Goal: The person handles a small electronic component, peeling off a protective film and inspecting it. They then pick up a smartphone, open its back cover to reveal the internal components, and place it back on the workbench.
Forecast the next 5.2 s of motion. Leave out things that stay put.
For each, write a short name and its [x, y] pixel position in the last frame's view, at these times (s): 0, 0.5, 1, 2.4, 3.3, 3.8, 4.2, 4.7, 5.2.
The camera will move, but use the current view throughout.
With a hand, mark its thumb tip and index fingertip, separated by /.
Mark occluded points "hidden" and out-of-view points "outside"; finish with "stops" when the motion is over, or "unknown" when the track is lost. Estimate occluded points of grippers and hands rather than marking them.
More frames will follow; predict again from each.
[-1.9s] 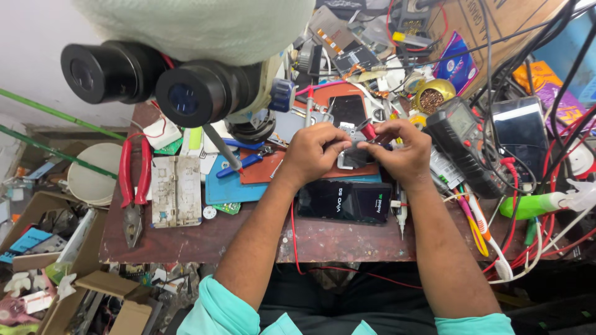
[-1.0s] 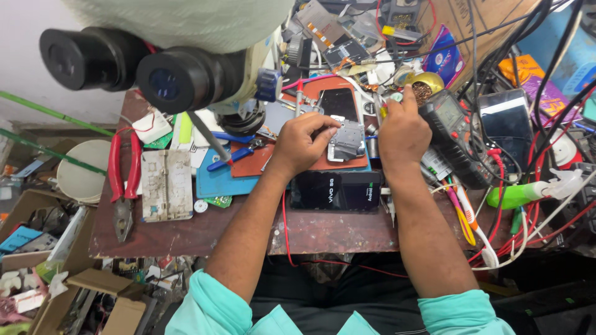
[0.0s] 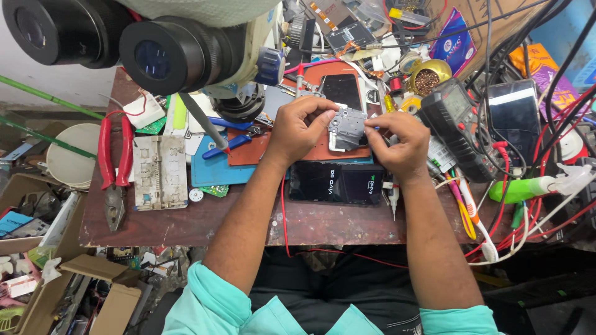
left hand: [332, 114]/[335, 109] [331, 114]/[334, 108] [331, 114]/[334, 107] [329, 114]/[333, 108] [328, 114]/[332, 107] [317, 99]/[328, 105] [321, 112]/[330, 104] [323, 111]/[330, 105] [333, 115]/[331, 110]

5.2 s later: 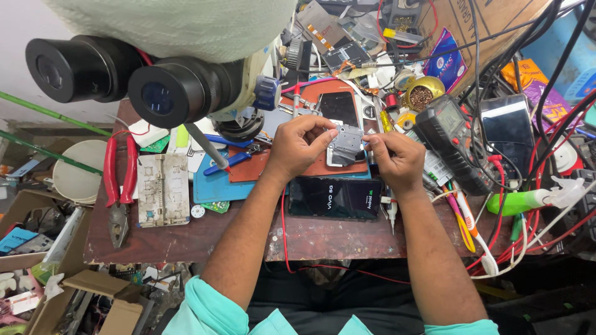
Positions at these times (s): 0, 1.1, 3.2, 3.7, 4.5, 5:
left hand: [334, 133]/[332, 129] [333, 132]/[333, 126] [337, 127]/[337, 122] [335, 129]/[334, 124] [333, 128]/[333, 123] [326, 124]/[335, 119]
right hand: [372, 136]/[367, 136] [372, 137]/[368, 139] [568, 188]/[569, 182] [376, 129]/[371, 121] [378, 133]/[374, 127] [379, 134]/[374, 128]

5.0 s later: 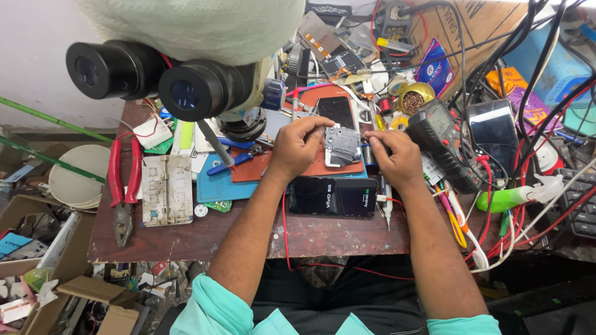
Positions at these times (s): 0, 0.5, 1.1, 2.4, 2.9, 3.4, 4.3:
right hand: [371, 138]/[367, 132] [370, 138]/[367, 132] [372, 138]/[368, 132] [482, 175]/[482, 169] unknown

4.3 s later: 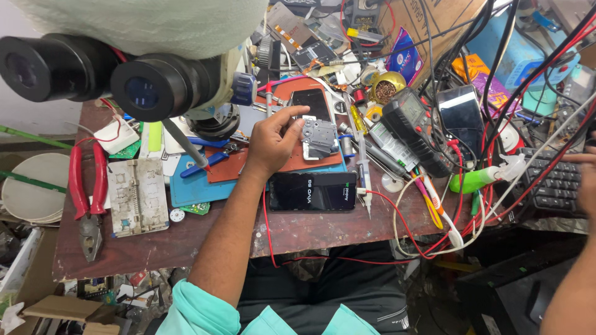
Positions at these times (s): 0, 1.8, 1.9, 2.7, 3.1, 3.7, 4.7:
left hand: [301, 122]/[306, 110] [301, 123]/[307, 112] [300, 122]/[306, 112] [290, 123]/[307, 115] [290, 129]/[306, 122] [310, 139]/[310, 116] [305, 128]/[309, 112]
right hand: [573, 150]/[573, 129] [587, 180]/[586, 174] [545, 175]/[543, 171] [333, 120]/[330, 114] [327, 130]/[327, 125] [326, 134]/[330, 121] [309, 151]/[311, 142]

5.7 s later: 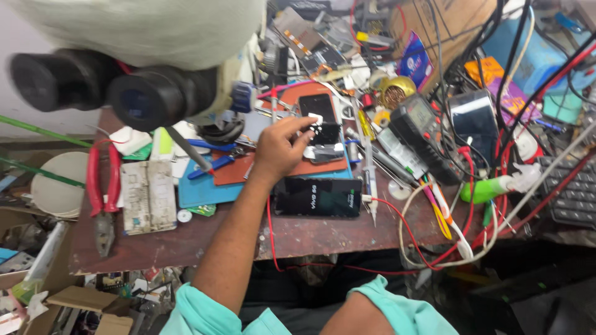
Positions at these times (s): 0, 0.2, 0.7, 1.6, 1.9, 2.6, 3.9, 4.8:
left hand: [311, 135]/[314, 119] [312, 134]/[315, 118] [315, 132]/[319, 117] [317, 139]/[318, 119] [321, 142]/[320, 126] stops
right hand: [216, 293]/[212, 279] [207, 274]/[206, 256] [344, 130]/[342, 121] [343, 140]/[345, 122] [342, 142]/[344, 123] [342, 142]/[342, 121] [344, 142]/[353, 111] [343, 142]/[341, 122]

